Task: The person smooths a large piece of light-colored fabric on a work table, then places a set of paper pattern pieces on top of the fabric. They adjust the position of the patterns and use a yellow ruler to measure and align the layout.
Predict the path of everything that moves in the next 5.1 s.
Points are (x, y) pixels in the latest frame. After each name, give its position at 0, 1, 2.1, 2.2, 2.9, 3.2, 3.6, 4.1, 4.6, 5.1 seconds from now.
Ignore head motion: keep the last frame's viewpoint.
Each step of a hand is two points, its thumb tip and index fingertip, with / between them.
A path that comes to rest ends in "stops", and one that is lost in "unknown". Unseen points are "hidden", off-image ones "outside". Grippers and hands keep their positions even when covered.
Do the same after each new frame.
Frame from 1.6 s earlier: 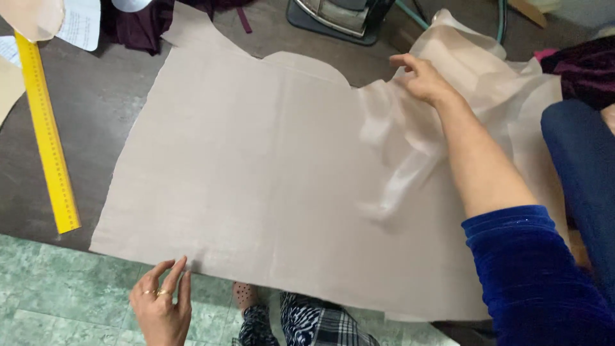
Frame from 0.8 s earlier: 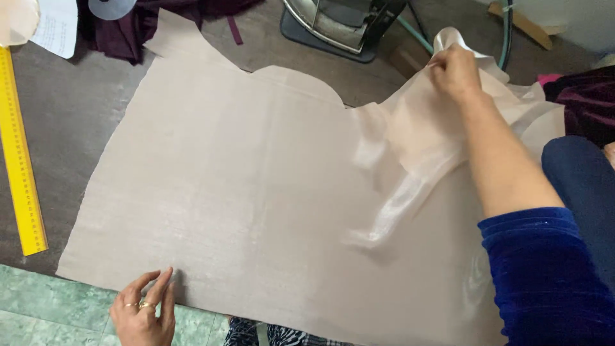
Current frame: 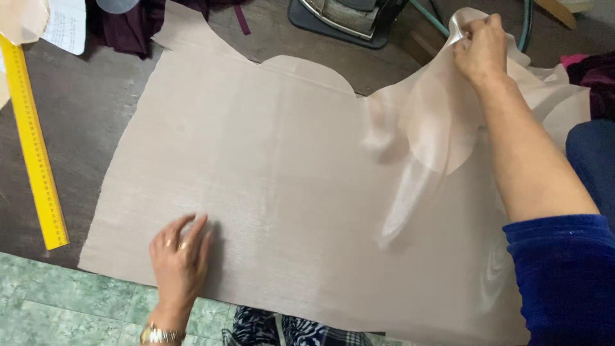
large beige sheer fabric: (332, 197) (322, 184) (326, 180) (327, 176) (338, 180) (339, 179) (337, 184) (350, 193) (317, 228) (341, 229)
left hand: (208, 232)/(205, 217) (259, 110)/(257, 76) (260, 109)/(257, 75) (260, 110)/(257, 75) (261, 110)/(260, 78) (262, 110)/(260, 78) (263, 107)/(260, 75) (257, 125)/(254, 89) (124, 286)/(120, 278) (248, 307)/(256, 307)
right hand: (460, 42)/(464, 27) (466, 69)/(466, 58) (466, 52)/(470, 40) (468, 59)/(472, 33) (332, 131)/(345, 106) (317, 132)/(330, 106) (341, 181)/(358, 156) (427, 255)/(438, 233) (377, 319)/(379, 317) (348, 332)/(344, 327)

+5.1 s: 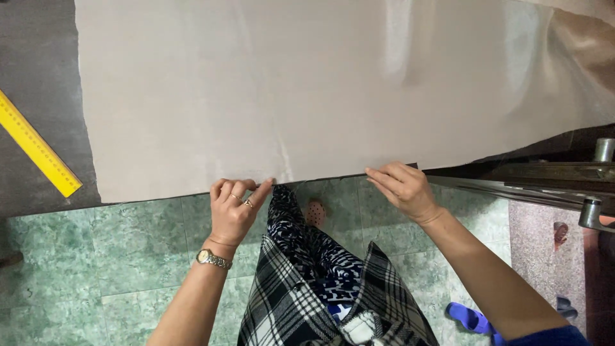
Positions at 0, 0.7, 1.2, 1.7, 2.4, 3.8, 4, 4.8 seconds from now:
large beige sheer fabric: (327, 72) (320, 74) (321, 66) (286, 63) (224, 70) (197, 49) (215, 40) (200, 35)
left hand: (267, 191)/(273, 185) (254, 188)/(260, 185) (252, 193)/(259, 187) (138, 214)/(133, 206) (97, 207)/(95, 199) (74, 210)/(81, 217) (102, 206)/(107, 216) (109, 200)/(100, 205)
right hand: (371, 175)/(365, 170) (368, 174)/(363, 174) (369, 176)/(361, 172) (329, 176)/(325, 171) (200, 196)/(196, 192) (157, 93)/(150, 89) (125, 27)/(116, 25) outside

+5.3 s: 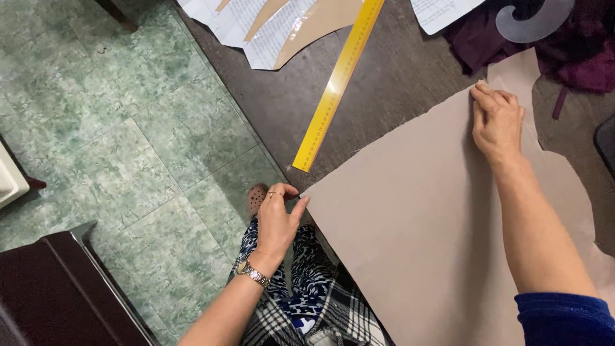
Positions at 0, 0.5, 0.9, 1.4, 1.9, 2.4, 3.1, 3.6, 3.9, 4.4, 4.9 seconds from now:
large beige sheer fabric: (480, 240) (498, 241) (501, 247) (497, 250) (495, 246) (492, 242) (499, 247) (493, 254) (497, 253) stops

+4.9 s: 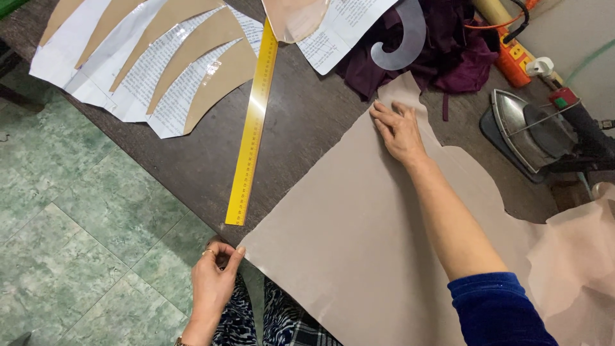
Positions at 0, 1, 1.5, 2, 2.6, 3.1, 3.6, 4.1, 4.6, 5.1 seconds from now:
large beige sheer fabric: (430, 255) (434, 251) (433, 251) (421, 236) (423, 235) (427, 245) (427, 242) (422, 256) (394, 192) (394, 204)
left hand: (241, 250)/(236, 259) (242, 249)/(237, 259) (245, 250)/(238, 260) (244, 250)/(238, 258) (244, 249)/(238, 258) (245, 250)/(238, 257) (245, 249)/(238, 255) (236, 247)/(228, 257) (197, 259)/(192, 267) (183, 217)/(182, 227)
right hand: (378, 122)/(370, 110) (423, 81)/(417, 70) (395, 121)/(378, 107) (394, 117)/(378, 107) (393, 118)/(378, 108) (392, 117)/(379, 112) (392, 116)/(379, 110) (419, 156)/(409, 144) (462, 229)/(456, 219) outside

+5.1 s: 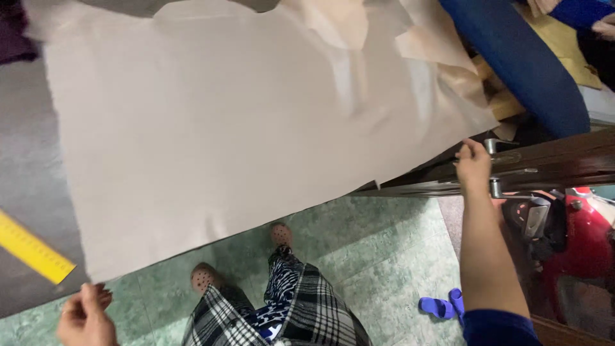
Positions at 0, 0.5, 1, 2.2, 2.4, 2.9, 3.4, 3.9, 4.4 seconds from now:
large beige sheer fabric: (279, 120) (315, 150) (329, 150) (340, 159) (337, 157) (319, 152) (300, 157) (283, 145) (258, 134)
left hand: (85, 285)/(95, 293) (63, 236)/(83, 243) (77, 271)/(88, 278) (85, 273)/(104, 275) (91, 271)/(107, 276) (105, 270)/(113, 283) (103, 271)/(121, 279) (94, 279)/(117, 283) (103, 274)/(113, 286)
right hand: (465, 146)/(462, 140) (528, 189)/(542, 185) (487, 202)/(487, 203) (369, 262)/(363, 259) (366, 263)/(361, 259) (366, 265)/(369, 252) (196, 127)/(182, 122) (143, 39)/(122, 21) (140, 45)/(123, 36)

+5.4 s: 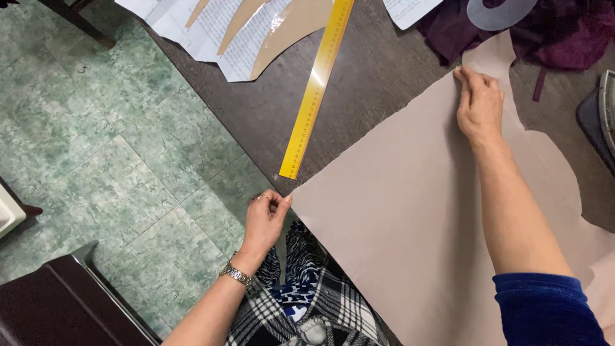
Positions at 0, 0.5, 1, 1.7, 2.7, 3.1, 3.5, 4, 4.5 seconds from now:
large beige sheer fabric: (476, 226) (474, 223) (451, 198) stops
brown and white taped paper pattern: (231, 27) (231, 27) (231, 27) outside outside outside outside outside (297, 22)
left hand: (290, 199)/(283, 206) (289, 198)/(282, 212) (236, 169)/(236, 176) outside outside outside outside outside outside
right hand: (465, 85)/(461, 69) (466, 84)/(459, 68) (448, 93)/(441, 81) (276, 44)/(284, 47) (265, 49)/(269, 54) (283, 33)/(279, 39) (287, 63)/(295, 47) (316, 65)/(308, 82) (336, 90)/(333, 94)

